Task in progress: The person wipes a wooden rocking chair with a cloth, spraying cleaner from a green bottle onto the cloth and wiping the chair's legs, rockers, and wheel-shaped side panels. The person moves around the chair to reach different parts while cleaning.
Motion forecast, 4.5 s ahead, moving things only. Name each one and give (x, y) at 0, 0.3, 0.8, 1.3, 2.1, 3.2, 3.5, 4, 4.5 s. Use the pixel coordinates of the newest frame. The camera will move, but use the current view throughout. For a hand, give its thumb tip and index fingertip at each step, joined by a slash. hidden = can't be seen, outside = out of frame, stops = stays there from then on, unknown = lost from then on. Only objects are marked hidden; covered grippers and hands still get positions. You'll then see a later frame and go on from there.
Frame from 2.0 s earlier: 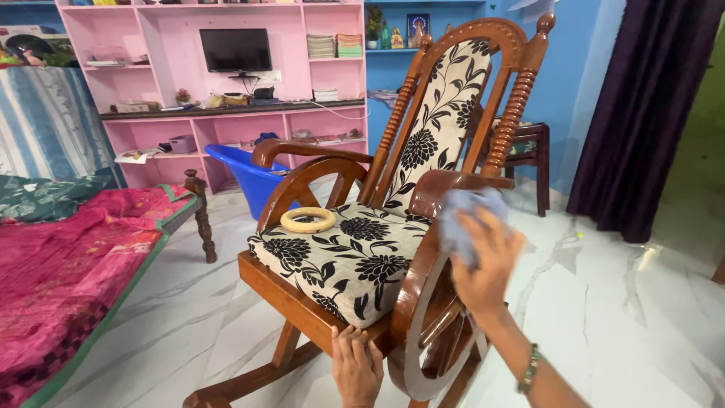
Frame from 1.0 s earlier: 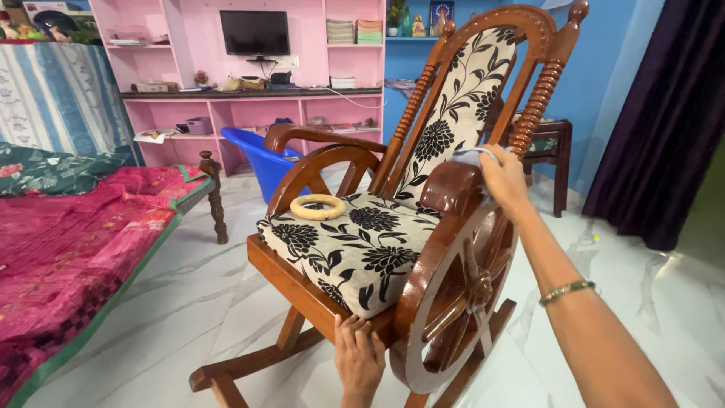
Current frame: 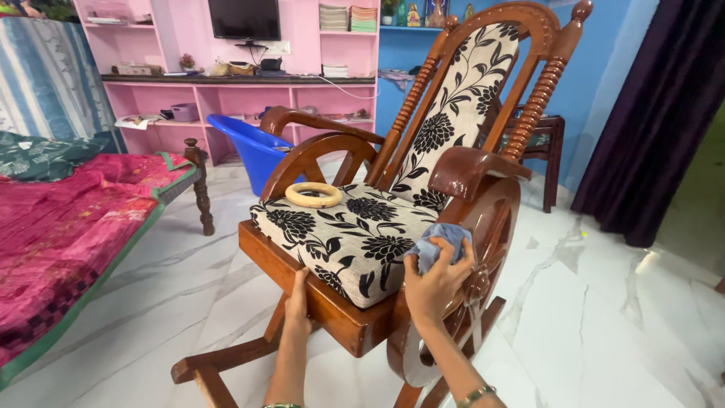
wooden rocking chair with floral cushions: (372, 224) (370, 229) (352, 230) (345, 235) (361, 226) stops
blue-grey cloth: (439, 241) (447, 237) (456, 226) (467, 289) outside (459, 366) (463, 378) (455, 388) (469, 368)
left hand: (306, 269)/(312, 280) (309, 268)/(312, 270) (328, 268)/(322, 285) (339, 274)/(328, 298) outside/(385, 393) outside/(423, 387) outside/(442, 391) outside/(439, 378) outside/(441, 404)
right hand: (411, 255)/(434, 241) (415, 248)/(438, 236) (432, 238)/(450, 225) (457, 293)/(472, 287) outside (473, 346)/(445, 347) (467, 347)/(437, 348) (449, 394)/(436, 356) (480, 374)/(467, 351)

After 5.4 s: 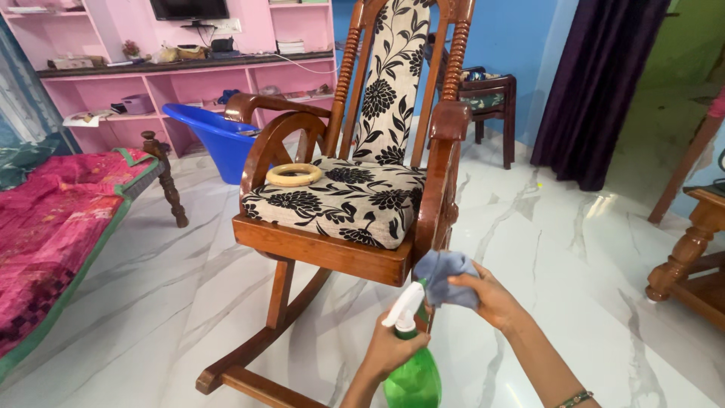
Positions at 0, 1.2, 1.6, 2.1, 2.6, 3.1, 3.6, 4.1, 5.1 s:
blue-grey cloth: (446, 279) (451, 274) (454, 271) (480, 283) (468, 299) (454, 210) (410, 250) (425, 157) (414, 253)
green spray bottle: (410, 360) (423, 368) (427, 363) (452, 388) outside hidden hidden hidden hidden
left hand: (429, 338)/(428, 310) (436, 344)/(437, 311) (439, 337)/(439, 315) (466, 365)/(460, 352) (478, 406)/(465, 393) (441, 356)/(439, 337) (371, 249)/(368, 256) stops
right hand: (451, 279)/(441, 259) (465, 283)/(450, 252) (465, 279)/(451, 250) (489, 285)/(480, 268) (479, 298)/(469, 288) (455, 224)/(460, 197) (409, 281)/(401, 254) (427, 181)/(419, 165) (410, 281)/(404, 258)

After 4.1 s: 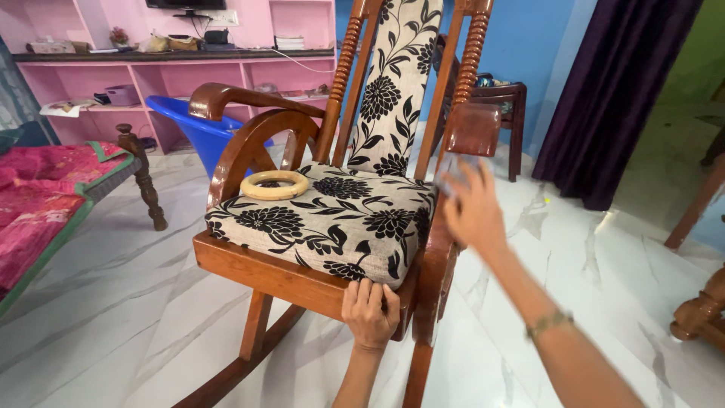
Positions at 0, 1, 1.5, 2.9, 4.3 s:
blue-grey cloth: (454, 173) (437, 292) (446, 158) (427, 337) (427, 288)
right hand: (455, 203)/(446, 182) (431, 328)/(426, 299) (448, 154)/(457, 155) (424, 353)/(413, 344) (440, 305)/(424, 283)

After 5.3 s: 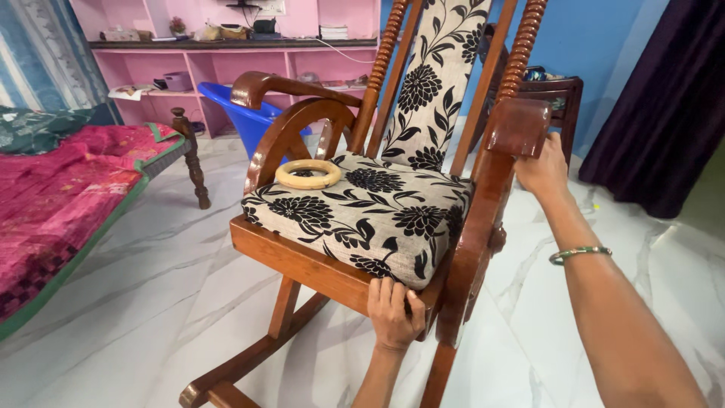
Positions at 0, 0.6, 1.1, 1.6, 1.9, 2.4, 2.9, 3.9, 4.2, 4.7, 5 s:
wooden rocking chair with floral cushions: (370, 202) (370, 202) (373, 211) (359, 218) (357, 224) (356, 223) (354, 222) (352, 220) (350, 217) (356, 215) (362, 211)
blue-grey cloth: hidden (466, 303) (447, 285) (453, 268) (453, 260) (448, 262) (446, 269) (445, 269) (447, 268) (454, 275) (460, 275)
left hand: (411, 290)/(405, 297) (326, 264)/(310, 266) (302, 236)/(304, 245) (307, 232)/(305, 250) (436, 365)/(439, 363) outside (415, 399)/(411, 387) outside outside (265, 219)/(241, 234) (267, 225)/(254, 231)
right hand: (522, 151)/(512, 141) (469, 309)/(462, 281) (436, 276)/(449, 275) (446, 261)/(451, 257) (445, 257)/(451, 252) (439, 260)/(447, 253) (438, 267)/(446, 259) (441, 274)/(444, 265) (442, 272)/(446, 264) (448, 275)/(454, 265) (453, 278)/(458, 267)

